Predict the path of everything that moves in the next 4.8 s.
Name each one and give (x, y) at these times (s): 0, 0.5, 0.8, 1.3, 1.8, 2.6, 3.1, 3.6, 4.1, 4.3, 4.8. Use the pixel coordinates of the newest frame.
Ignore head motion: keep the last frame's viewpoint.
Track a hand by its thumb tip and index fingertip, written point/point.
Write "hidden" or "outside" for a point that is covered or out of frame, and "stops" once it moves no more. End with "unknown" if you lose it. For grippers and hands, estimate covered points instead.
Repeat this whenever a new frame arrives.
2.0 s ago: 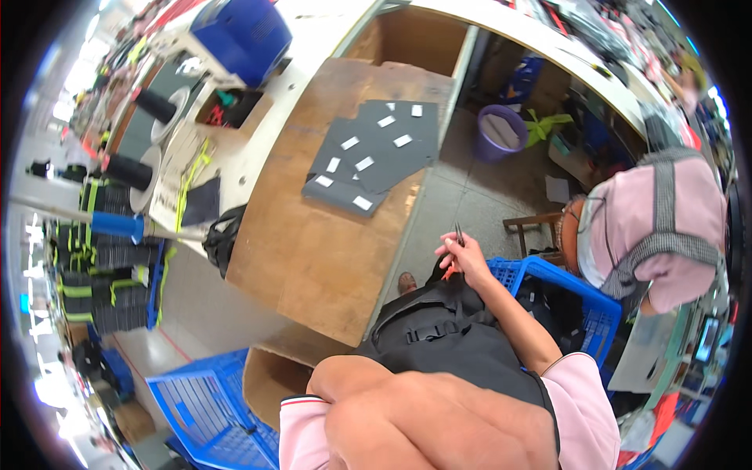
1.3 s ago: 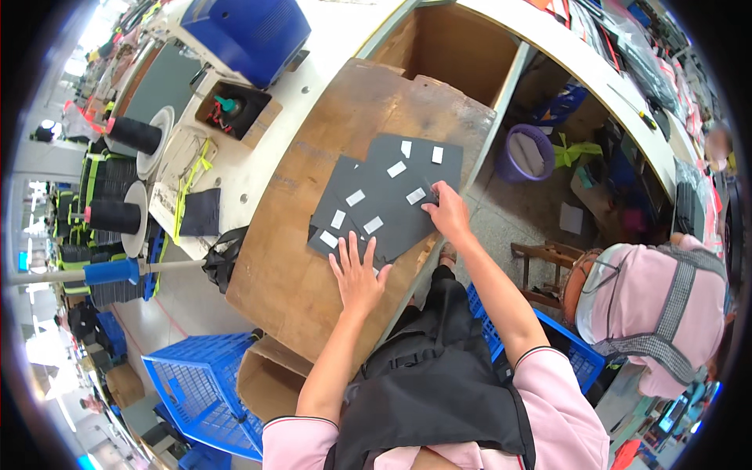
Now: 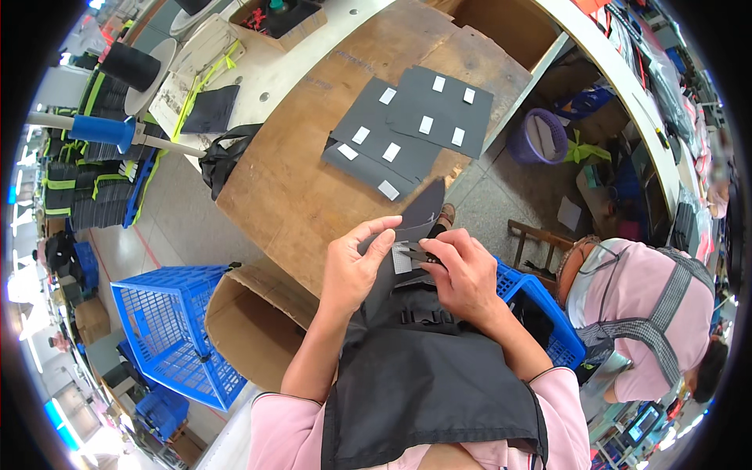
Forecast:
metal thread snips with orange ribbon: (423, 255) (443, 228) (444, 232) (433, 256) (432, 252) (429, 227) (428, 237) (419, 222) (424, 210) (421, 202) (420, 234)
dark gray fabric panel with four white patches: (397, 250) (397, 256) (400, 283) (390, 274) (390, 276) (378, 277) (367, 255) (361, 220) (344, 214) (350, 209) (376, 276)
left hand: (391, 230)/(395, 222) (383, 229)/(389, 232) (402, 244)/(396, 244) (399, 235)/(402, 245) (397, 237)/(400, 247) (385, 240)/(387, 239) (350, 237)/(342, 231) (337, 238)/(334, 234) (315, 235)/(305, 243) (310, 251)/(285, 244) (366, 235)/(373, 232)
right hand: (428, 263)/(427, 242) (443, 237)/(444, 215) (430, 247)/(439, 245) (440, 266)/(439, 246) (433, 263)/(435, 246) (423, 240)/(425, 223) (410, 234)/(414, 225) (405, 229)/(412, 207) (402, 214)/(407, 200) (399, 214)/(398, 208) (409, 242)/(411, 216)

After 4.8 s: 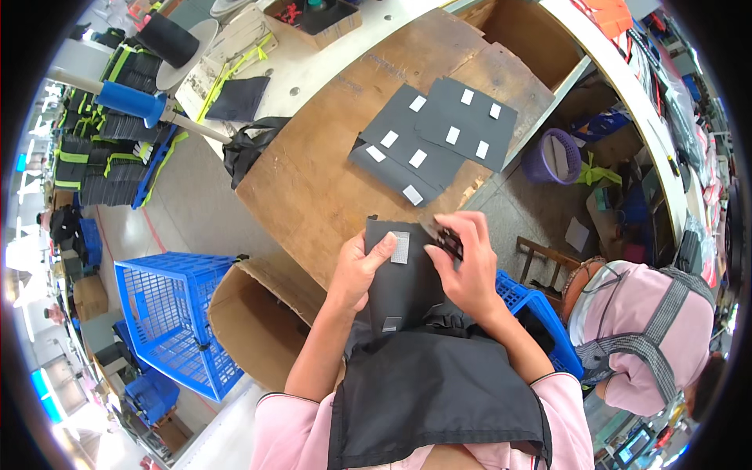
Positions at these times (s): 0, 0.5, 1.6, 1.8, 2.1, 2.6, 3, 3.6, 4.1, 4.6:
metal thread snips with orange ribbon: (445, 239) (427, 251) (441, 255) (442, 253) (437, 256) (457, 226) (431, 204) (479, 250) (452, 245) (441, 257)
dark gray fabric panel with four white patches: (399, 276) (399, 278) (423, 281) (422, 283) (421, 282) (393, 265) (319, 201) stops
dark gray fabric panel with four white patches: (392, 173) (392, 173) (392, 173) (392, 173) (392, 173) (392, 173) (393, 173) (407, 238) (400, 252) (408, 268)
left hand: (394, 236)/(398, 233) (392, 238)/(401, 237) (417, 260)/(412, 250) (419, 264)/(412, 251) (417, 264)/(409, 249) (380, 240)/(368, 224) (298, 190)/(264, 169) (345, 218)/(367, 202) (416, 248)/(403, 232) (429, 268)/(414, 251)
right hand: (433, 246)/(439, 221) (434, 262)/(434, 244) (448, 266)/(448, 246) (450, 264)/(447, 245) (449, 267)/(443, 247) (441, 232)/(446, 212) (436, 212)/(431, 191) (467, 247)/(464, 226) (442, 259)/(449, 228) (439, 265)/(442, 248)

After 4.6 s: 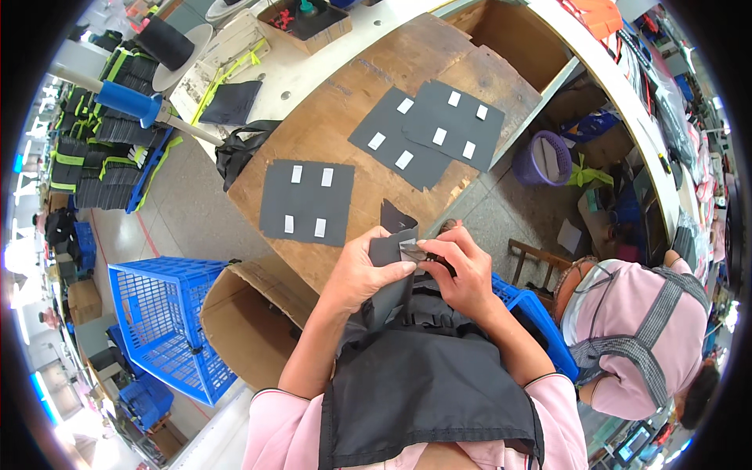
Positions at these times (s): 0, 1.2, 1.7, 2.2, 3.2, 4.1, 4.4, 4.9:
metal thread snips with orange ribbon: (425, 254) (436, 262) (433, 267) (428, 265) (423, 236) (434, 259) (433, 260) (427, 267)
dark gray fabric panel with four white patches: (391, 263) (388, 281) (393, 284) (394, 284) (405, 268) (389, 270) (386, 273) (383, 280)
left hand: (413, 264)/(399, 249) (391, 238)/(394, 238) (397, 244)/(401, 240) (396, 247)/(399, 243) (409, 275)/(404, 229) (399, 257)/(399, 245) (399, 258)/(401, 236) (398, 263)/(401, 236)
right hand: (424, 262)/(426, 244) (435, 270)/(442, 248) (436, 275)/(438, 258) (435, 273)/(437, 257) (409, 255)/(407, 243) (439, 267)/(440, 250) (437, 270)/(440, 250) (431, 279)/(434, 260)

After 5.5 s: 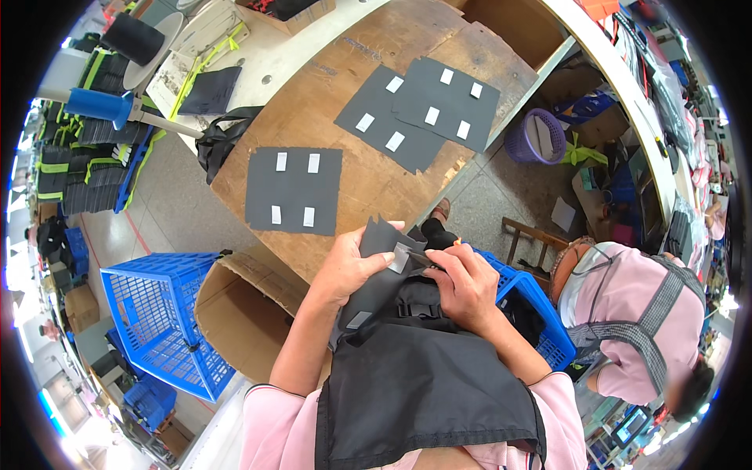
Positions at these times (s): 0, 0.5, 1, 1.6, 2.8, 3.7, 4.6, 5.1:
metal thread snips with orange ribbon: (425, 260) (428, 259) (430, 256) (430, 259) (445, 228) (425, 255) (473, 137) (461, 166)
dark gray fabric panel with four white patches: (378, 277) (378, 279) (384, 271) (382, 272) (386, 274) (385, 272) (301, 188) (300, 190)
dark gray fabric panel with four white patches: (454, 103) (454, 103) (454, 103) (454, 103) (454, 103) (454, 103) (457, 99) (415, 224)
left hand: (391, 258)/(400, 228) (394, 258)/(404, 227) (402, 252)/(410, 229) (399, 254)/(409, 227) (392, 244)/(392, 243) (395, 237)/(394, 247) (326, 177)/(305, 158) (387, 186)/(392, 185)
right hand: (433, 270)/(435, 253) (438, 270)/(438, 251) (441, 271)/(441, 252) (442, 273)/(441, 256) (431, 236)/(440, 224) (435, 267)/(433, 249) (479, 140)/(482, 135) (463, 275)/(453, 267)

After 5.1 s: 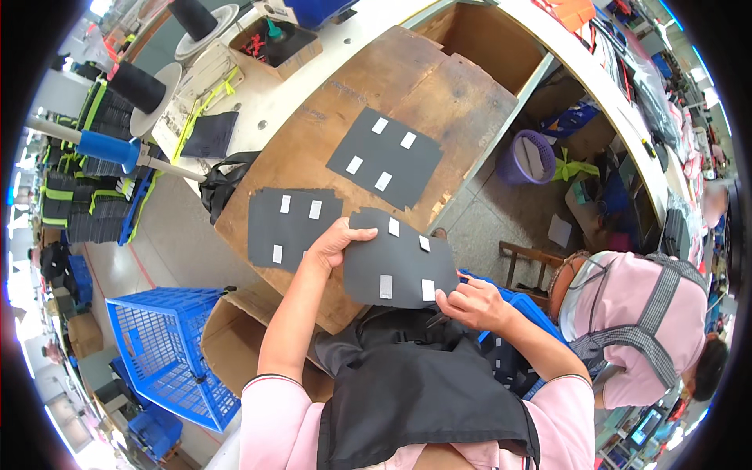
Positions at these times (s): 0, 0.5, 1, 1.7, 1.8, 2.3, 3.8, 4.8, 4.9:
metal thread snips with orange ribbon: (442, 202) (421, 251) (419, 274) (437, 262) (442, 265) (428, 281) (422, 267) (416, 279) (416, 279)
dark gray fabric panel with four white patches: (402, 261) (389, 294) (387, 304) (396, 305) (399, 306) (398, 305) (392, 281) (379, 296) (378, 296)
left hand: (375, 226)/(380, 225) (387, 259)/(386, 252) (383, 259)/(388, 259) (380, 257)/(383, 265) (377, 263)/(380, 264) (400, 282)/(398, 269) (394, 277)/(367, 226) (391, 282)/(388, 271) (390, 281)/(388, 270)
right hand: (452, 304)/(441, 297) (409, 256)/(413, 238) (420, 282)/(423, 266) (432, 270)/(435, 256) (431, 280)/(438, 270) (430, 292)/(435, 270) (404, 281)/(406, 270) (410, 287)/(416, 271) (408, 289)/(415, 271)

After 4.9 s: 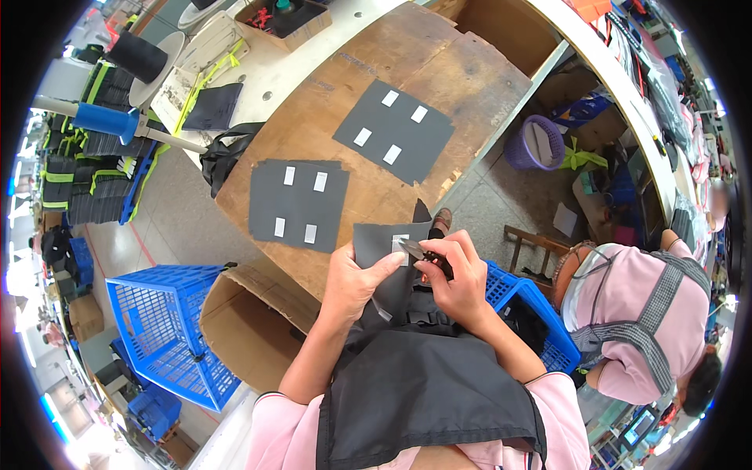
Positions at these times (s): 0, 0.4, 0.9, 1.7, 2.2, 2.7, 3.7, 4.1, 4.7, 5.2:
metal thread snips with orange ribbon: (427, 254) (425, 255) (432, 255) (444, 222) (437, 250) (423, 252) (418, 242) (414, 189) (418, 200) (423, 212)
dark gray fabric panel with four white patches: (388, 267) (392, 272) (394, 271) (394, 264) (410, 274) (410, 282) (403, 280) (301, 196) stops
dark gray fabric panel with four white patches: (392, 129) (392, 129) (392, 129) (392, 129) (392, 129) (392, 129) (392, 129) (392, 129) (371, 191) (398, 251)
left hand: (400, 254)/(397, 242) (403, 254)/(400, 246) (405, 255)/(399, 240) (392, 244)/(393, 236) (399, 255)/(397, 241) (405, 262)/(398, 246) (397, 269)/(390, 248) (300, 205)/(258, 176) (359, 201)/(372, 193) (398, 243)/(398, 234)
right hand: (417, 264)/(425, 244) (416, 264)/(425, 245) (427, 263)/(435, 242) (435, 220)/(431, 193) (433, 253)/(441, 230) (433, 261)/(427, 244) (439, 246)/(429, 234) (413, 195)/(420, 167) (409, 244)/(411, 241) (414, 217)/(415, 202)

